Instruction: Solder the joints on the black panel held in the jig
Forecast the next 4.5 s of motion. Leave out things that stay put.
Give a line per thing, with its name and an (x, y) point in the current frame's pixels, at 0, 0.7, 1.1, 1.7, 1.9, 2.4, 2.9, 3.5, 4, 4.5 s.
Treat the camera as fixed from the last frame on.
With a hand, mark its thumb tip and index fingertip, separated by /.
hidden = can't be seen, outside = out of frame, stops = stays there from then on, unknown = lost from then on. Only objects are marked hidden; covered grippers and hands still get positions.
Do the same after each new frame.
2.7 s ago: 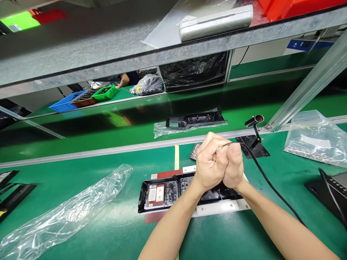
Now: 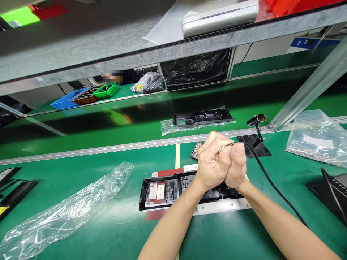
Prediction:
soldering iron with yellow-wrapped handle and black cord: (224, 153) (224, 153) (224, 153) (225, 153) (225, 153) (227, 153) (228, 155) (233, 155) (238, 152) (240, 153)
left hand: (235, 150)/(239, 150) (235, 150)/(238, 149) (236, 150)/(239, 149) (236, 149)/(240, 151) (235, 149)/(239, 150) (236, 149)/(241, 149) (212, 142)/(220, 118) (170, 173)/(169, 166) (178, 174)/(176, 172) (179, 175)/(178, 171)
right hand: (236, 145)/(229, 165) (236, 145)/(230, 165) (236, 145)/(230, 165) (237, 144)/(229, 164) (236, 145)/(229, 166) (237, 145)/(229, 165) (236, 137)/(226, 159) (242, 134)/(232, 157) (250, 131)/(239, 157) (254, 131)/(241, 157)

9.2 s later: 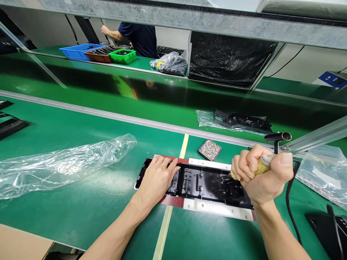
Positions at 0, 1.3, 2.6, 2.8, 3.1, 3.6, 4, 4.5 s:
soldering iron with yellow-wrapped handle and black cord: (260, 166) (292, 169) (234, 176) (230, 174) (224, 172) (217, 163) (212, 168) (208, 166)
left hand: (177, 167)/(177, 159) (178, 167)/(178, 159) (183, 166)/(183, 160) (182, 166)/(184, 160) (188, 165)/(195, 150) (233, 170)/(238, 162) (225, 166)/(236, 168) (219, 164)/(227, 166)
right hand: (285, 148)/(255, 172) (333, 144)/(295, 173) (249, 151)/(229, 181) (243, 151)/(224, 179) (233, 152)/(214, 173) (235, 162)/(203, 178) (239, 163)/(203, 179) (226, 165)/(206, 181)

